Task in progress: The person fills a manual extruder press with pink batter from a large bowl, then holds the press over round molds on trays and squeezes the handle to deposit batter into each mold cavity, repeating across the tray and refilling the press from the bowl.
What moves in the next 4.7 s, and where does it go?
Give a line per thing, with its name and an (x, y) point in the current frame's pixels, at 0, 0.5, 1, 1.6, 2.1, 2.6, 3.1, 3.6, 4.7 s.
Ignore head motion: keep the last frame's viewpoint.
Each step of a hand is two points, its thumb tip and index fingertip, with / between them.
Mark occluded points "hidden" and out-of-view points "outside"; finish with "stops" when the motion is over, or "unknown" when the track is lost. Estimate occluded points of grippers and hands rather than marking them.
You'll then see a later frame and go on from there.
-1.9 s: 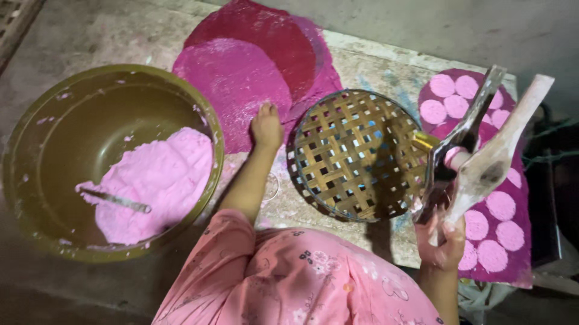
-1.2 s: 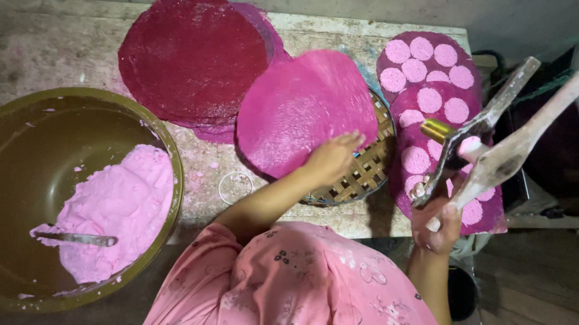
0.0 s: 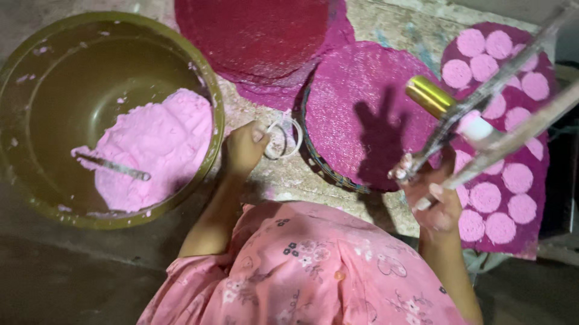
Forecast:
manual extruder press with brass barrel: (475, 131) (363, 135) (352, 106) (358, 102) (362, 103) (355, 91) (454, 123) (443, 132) (155, 168)
white ring mold: (281, 137) (337, 126) (337, 126) (337, 126) (337, 126) (337, 126) (336, 127) (338, 72) (338, 72)
left hand: (273, 133)/(265, 129) (296, 57)/(352, 57) (282, 43)/(303, 49) (299, 34)/(315, 44) (301, 44)/(320, 52) (294, 19)/(324, 30) (333, 154)/(340, 101) (388, 147)/(420, 71) (116, 192)/(154, 187)
right hand: (437, 192)/(441, 147) (409, 161)/(375, 168) (388, 118)/(388, 157) (386, 117)/(386, 135) (389, 117)/(396, 144) (383, 110)/(378, 125) (461, 168)/(430, 149) (439, 187)/(417, 181) (243, 114)/(232, 101)

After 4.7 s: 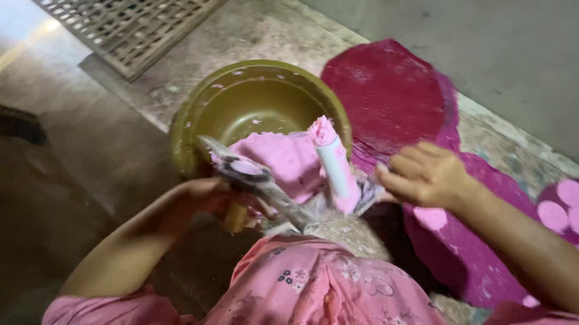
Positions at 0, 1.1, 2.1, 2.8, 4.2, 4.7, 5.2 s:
manual extruder press with brass barrel: (289, 194) (212, 138) (185, 143) (189, 137) (248, 140) (233, 135) (237, 134)
flat metal spatula: (252, 179) (252, 179) (230, 154) (279, 178) (252, 142) (270, 130) (247, 131)
left hand: (249, 199)/(269, 206) (227, 149)/(212, 123) (205, 140)/(174, 123) (207, 137)/(184, 121) (244, 149)/(239, 117) (245, 149)/(236, 145) (242, 147)/(234, 118)
right hand: (382, 183)/(381, 171) (244, 121)/(231, 101) (250, 164)/(248, 154) (291, 188)/(284, 180) (303, 161)/(298, 150) (320, 143)/(305, 130) (317, 143)/(313, 137)

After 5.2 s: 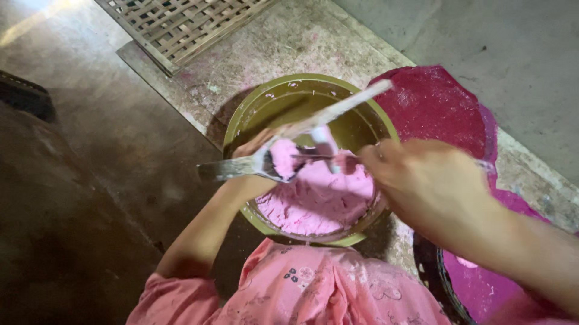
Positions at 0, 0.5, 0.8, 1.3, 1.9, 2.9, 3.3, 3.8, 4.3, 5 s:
manual extruder press with brass barrel: (288, 149) (262, 134) (268, 123) (257, 111) (387, 204) outside outside outside (537, 300) (530, 270)
round woven bamboo tray: (489, 269) (489, 269) (489, 269) (489, 269) (489, 269) (489, 269) (504, 270) (503, 260) stops
white ring mold: (485, 214) (485, 214) (485, 214) (485, 214) (485, 214) (485, 214) (485, 214) (451, 239) (458, 247) (458, 247)
flat metal spatula: (324, 158) (324, 143) (304, 170) (298, 176) hidden (284, 221) stops
left hand: (290, 163)/(288, 133) (277, 143)/(268, 124) (279, 135)/(262, 104) (267, 123)/(250, 94) (365, 236)/(375, 212) (497, 222)/(505, 188) (449, 229)/(450, 216) (430, 253)/(454, 215) (500, 241)/(501, 220) (495, 200)/(523, 191)
right hand: (388, 177)/(384, 170) (365, 171)/(352, 149) (319, 187)/(313, 170) (317, 191)/(307, 179) (499, 162)/(422, 134) outside/(531, 306) outside outside outside/(499, 318) (577, 317)/(519, 313)

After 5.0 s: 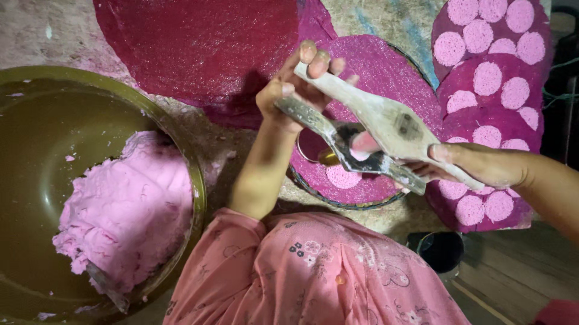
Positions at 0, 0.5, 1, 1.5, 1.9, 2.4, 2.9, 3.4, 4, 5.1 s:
manual extruder press with brass barrel: (373, 137) (334, 127) (345, 116) (344, 129) (344, 122) (391, 123) (474, 149) (464, 160) (356, 153) (320, 107)
white ring mold: (315, 144) (315, 144) (315, 144) (315, 144) (315, 144) (315, 144) (323, 109) (318, 137) stops
left hand: (289, 91)/(306, 55) (244, 66)/(256, 56) (269, 47)/(284, 41) (268, 63)/(283, 58) (263, 44)/(283, 38) (311, 133)/(307, 92) (325, 127)/(306, 58) (294, 143)/(303, 120) (266, 81)/(333, 68) (224, 37)/(253, 59)
right hand: (434, 150)/(398, 163) (382, 140)/(371, 169) (386, 139)/(380, 160) (385, 141)/(378, 172) (379, 136)/(375, 160) (432, 179)/(390, 146) (491, 212)/(458, 168) (485, 217)/(450, 182) (395, 164)/(375, 176) (354, 122)/(355, 122)

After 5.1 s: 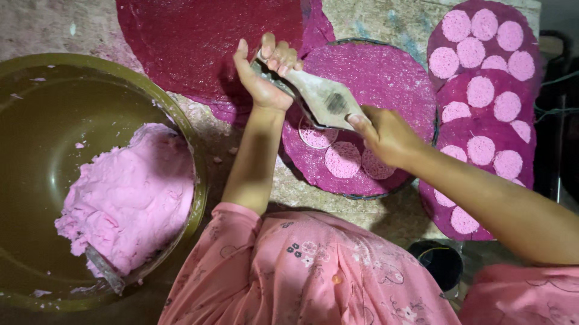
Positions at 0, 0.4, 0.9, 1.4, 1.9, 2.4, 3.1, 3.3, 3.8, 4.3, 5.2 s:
manual extruder press with brass barrel: (323, 102) (339, 102) (324, 94) (424, 106) (431, 115) (324, 315) (86, 262) (49, 208) outside outside outside
white ring mold: (318, 129) (318, 129) (318, 129) (316, 128) (322, 78) stops
flat metal spatula: (104, 268) (104, 268) (104, 268) (104, 268) (104, 268) (104, 268) (104, 268) (104, 268) (104, 268) (103, 257) (71, 233)
left hand: (239, 34)/(263, 55) (260, 44)/(280, 60) (241, 27)/(275, 37) (319, 153)/(314, 97) (374, 133)/(395, 73) (312, 295)/(323, 280) (75, 296)/(123, 250) (81, 239)/(80, 226) outside outside outside
right hand: (353, 117)/(355, 120) (367, 114)/(375, 127) (357, 109)/(358, 119) (452, 151)/(409, 141) (436, 165)/(420, 165) outside/(391, 277) (147, 157)/(107, 175) (20, 221)/outside outside (103, 257)/(99, 242) (83, 237)/(81, 231)

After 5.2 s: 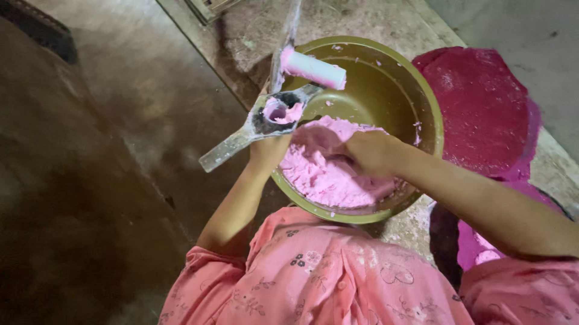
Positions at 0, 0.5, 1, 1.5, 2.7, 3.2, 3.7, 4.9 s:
manual extruder press with brass barrel: (282, 104) (336, 131) (326, 127) (324, 111) (326, 91) (336, 90) (351, 128) (321, 86)
flat metal spatula: (337, 159) (407, 140) (380, 139) (389, 123) (365, 117) (369, 130) (372, 145) (349, 142)
left hand: (300, 108)/(286, 91) (341, 154)/(340, 103) (332, 144)/(326, 111) (339, 130)/(330, 95) (338, 106)/(329, 84) (339, 114)/(337, 74) (353, 141)/(356, 101) (318, 107)/(313, 57)
right hand: (336, 166)/(328, 161) (435, 151)/(425, 138) (444, 168)/(433, 153) (478, 160)/(458, 140) (386, 148)/(382, 121) (387, 157)/(379, 135) (390, 160)/(386, 151) (366, 167)/(359, 140)

